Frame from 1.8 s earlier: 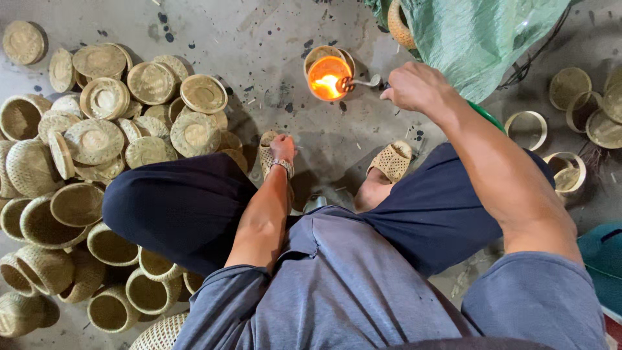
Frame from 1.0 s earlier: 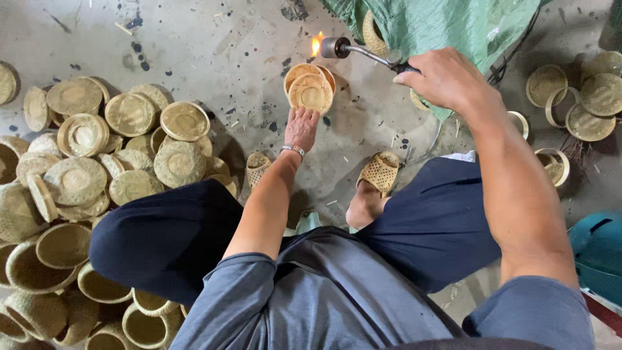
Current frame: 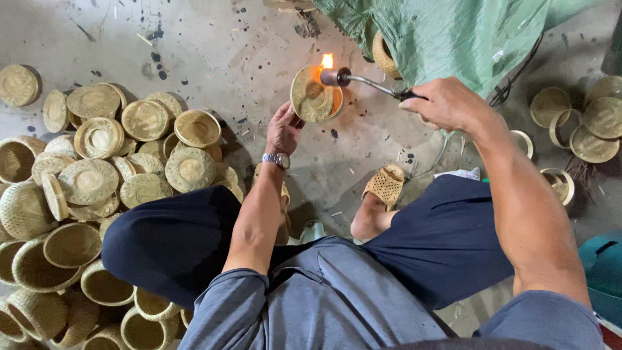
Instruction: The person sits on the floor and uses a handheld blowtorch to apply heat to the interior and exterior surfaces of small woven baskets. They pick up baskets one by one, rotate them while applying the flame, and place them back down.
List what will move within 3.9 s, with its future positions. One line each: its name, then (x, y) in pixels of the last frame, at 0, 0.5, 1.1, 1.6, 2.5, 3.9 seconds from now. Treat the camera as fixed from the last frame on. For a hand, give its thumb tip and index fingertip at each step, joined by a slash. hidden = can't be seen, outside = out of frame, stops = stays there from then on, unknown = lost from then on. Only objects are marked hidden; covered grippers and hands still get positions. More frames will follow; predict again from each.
handheld gas blowtorch: (373, 85) (373, 89) (363, 94) (347, 95) (372, 58) (348, 79)
round woven lid: (313, 94) (301, 89) (181, 126) (178, 90) stops
round woven lid: (333, 101) (333, 101) (333, 101) (333, 101) (311, 84) (287, 74)
left hand: (291, 108)/(294, 100) (280, 106)/(283, 95) (200, 146)/(206, 142) (247, 149)/(249, 148) (313, 116)/(314, 115) (279, 91)/(280, 84)
right hand: (402, 107)/(409, 111) (404, 113)/(415, 111) (379, 107)/(397, 107) (361, 109)/(379, 102) (396, 82)/(413, 76) (384, 94)/(386, 98)

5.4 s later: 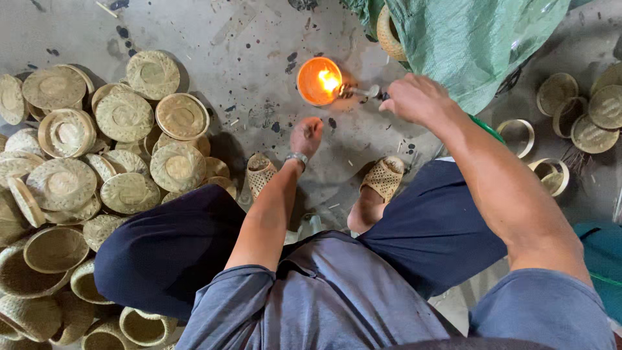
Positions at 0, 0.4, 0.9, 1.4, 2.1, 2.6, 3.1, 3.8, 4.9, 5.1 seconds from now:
handheld gas blowtorch: (363, 92) (366, 46) (380, 71) (382, 51) (411, 47) (419, 44) (366, 90) (358, 100) (516, 30) (538, 4)
thin bamboo ring: (319, 81) (319, 81) (302, 84) (293, 82) (314, 92) (313, 89) (291, 96) (271, 91) (516, 75) (516, 75)
flat woven lid disc: (319, 82) (319, 82) (319, 82) (319, 82) (319, 82) (317, 83) (296, 99) (274, 95) (533, 98) (533, 98)
left hand: (320, 129)/(318, 128) (321, 121)/(325, 107) (303, 101)/(303, 95) (296, 104)/(298, 100) (327, 119)/(312, 68) (332, 106)/(302, 66) (267, 101)/(295, 88) (245, 104)/(275, 85) (401, 150)/(398, 143) (350, 136)/(340, 133)
right hand: (380, 110)/(395, 102) (387, 76)/(403, 68) (403, 96)/(411, 86) (415, 82)/(422, 86) (442, 82)/(451, 75) (452, 83)/(462, 73) (408, 118)/(406, 100) (397, 127)/(398, 106) (515, 91)/(525, 80) (534, 80)/(543, 82)

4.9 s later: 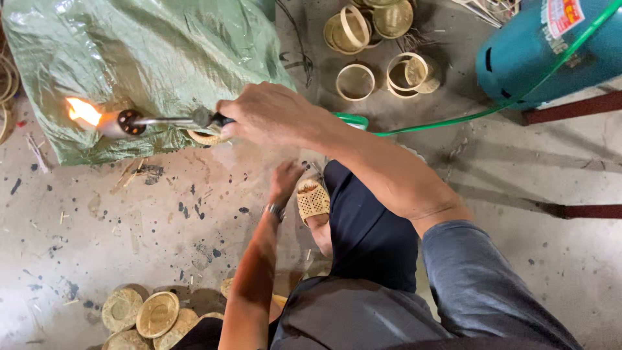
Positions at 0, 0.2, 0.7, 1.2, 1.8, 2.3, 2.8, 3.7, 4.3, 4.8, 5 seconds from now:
handheld gas blowtorch: (170, 121) (156, 103) (203, 68) (179, 53) (183, 82) (204, 198) (214, 225) (204, 229) (140, 190) (127, 141) (134, 120)
small round woven basket: (206, 135) (206, 135) (206, 135) (177, 125) (194, 207) (210, 211) (210, 211) (218, 219) (117, 212) (117, 212) (119, 205)
left hand: (300, 169)/(295, 165) (265, 194)/(259, 199) (222, 161)/(206, 152) (200, 146)/(197, 124) (220, 220)/(215, 211) (203, 252)/(179, 261) outside outside (181, 303)/(160, 297) (187, 227)/(165, 216) (173, 210)/(150, 198)
right hand: (224, 135)/(229, 117) (222, 122)/(236, 108) (203, 83)/(206, 66) (196, 77)/(203, 57) (184, 105)/(200, 83) (232, 199)/(240, 183) (232, 218)/(237, 200) (224, 225)/(228, 204) (170, 193)/(186, 182) (167, 154)/(178, 139) (194, 139)/(203, 122)

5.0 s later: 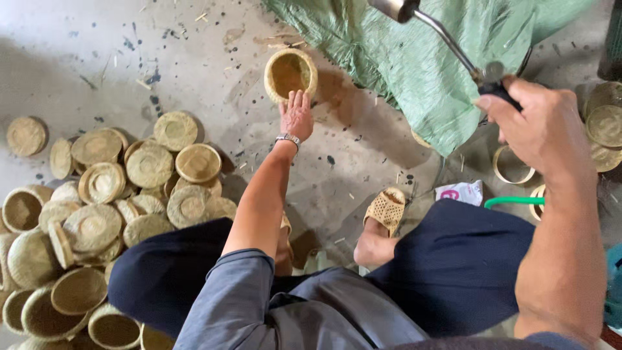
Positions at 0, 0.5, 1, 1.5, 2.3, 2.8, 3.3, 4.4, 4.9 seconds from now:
handheld gas blowtorch: (449, 41) (407, 108) (393, 111) (389, 119) (387, 132) (385, 122) (378, 122) (362, 74) (335, 84)
small round woven basket: (291, 77) (309, 96) (282, 114) (271, 101) (272, 102) (271, 119) (266, 124) (318, 185) (332, 192)
left hand: (307, 116)/(304, 92) (301, 119)/(299, 106) (240, 118)/(254, 108) (231, 117)/(245, 107) (237, 121)/(250, 106) (255, 121)/(260, 113) (296, 147)/(293, 133) (296, 220)/(308, 205) (293, 211)/(285, 168)
right hand: (480, 100)/(492, 92) (451, 135)/(451, 130) (435, 140)/(430, 132) (434, 146)/(429, 137) (436, 154)/(431, 143) (426, 149)/(425, 143) (417, 146)/(416, 138) (362, 101)/(369, 109) (350, 127)/(363, 125)

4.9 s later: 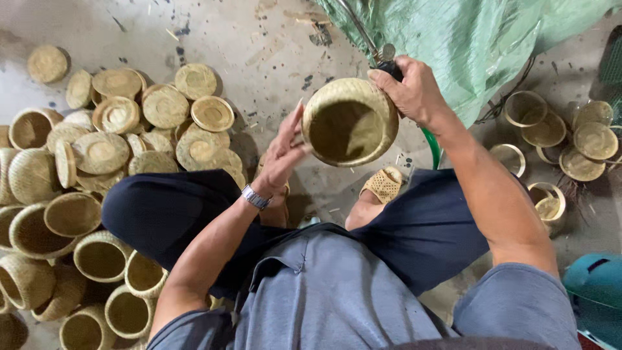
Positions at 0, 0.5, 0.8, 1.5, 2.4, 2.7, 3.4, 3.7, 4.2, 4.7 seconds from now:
handheld gas blowtorch: (364, 34) (366, 40) (363, 42) (371, 36) (378, 28) (374, 26) (330, 68) (351, 70) (357, 116) (332, 111)
small round woven basket: (349, 122) (339, 125) (338, 126) (343, 120) (343, 112) (335, 108) (259, 75) (278, 85) (312, 125) (302, 129)
left hand: (306, 145)/(305, 106) (283, 112)/(304, 93) (283, 109)/(306, 92) (306, 111)/(303, 91) (303, 118)/(307, 103) (302, 120)/(296, 94) (251, 96)/(233, 84) (265, 98)/(258, 97) (294, 125)/(296, 125) (271, 147)/(285, 150)
right hand: (371, 75)/(381, 81) (365, 67)/(376, 78) (363, 73)/(376, 80) (371, 62)/(380, 75) (376, 56)/(385, 67) (374, 53)/(385, 59) (373, 90)/(384, 85) (382, 95)/(404, 89) (381, 131)/(401, 127) (353, 125)/(373, 121)

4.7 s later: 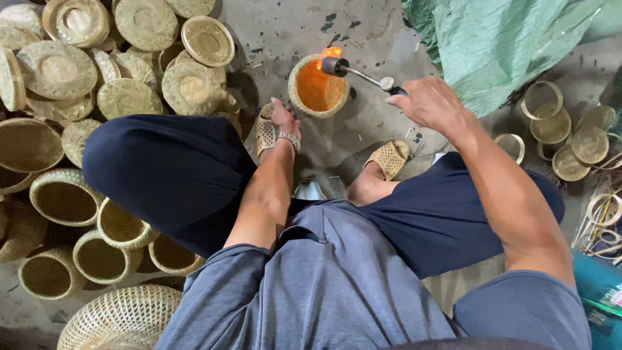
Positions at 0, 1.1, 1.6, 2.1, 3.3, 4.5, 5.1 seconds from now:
handheld gas blowtorch: (367, 78) (347, 86) (394, 45) (412, 66) (403, 49) outside hidden
small round woven basket: (319, 86) (319, 86) (315, 79) (321, 71) (317, 73) outside outside
left hand: (272, 95)/(285, 102) (264, 95)/(273, 100) (318, 117)/(322, 99) (302, 73)/(305, 70) (294, 63)/(300, 65) (165, 222)/(124, 225) (139, 154)/(119, 146)
right hand: (389, 101)/(410, 101) (364, 104)/(384, 100) (419, 73)/(443, 77) (449, 88)/(467, 110) (442, 79)/(463, 97) (322, 54)/(332, 67) outside/(580, 14)

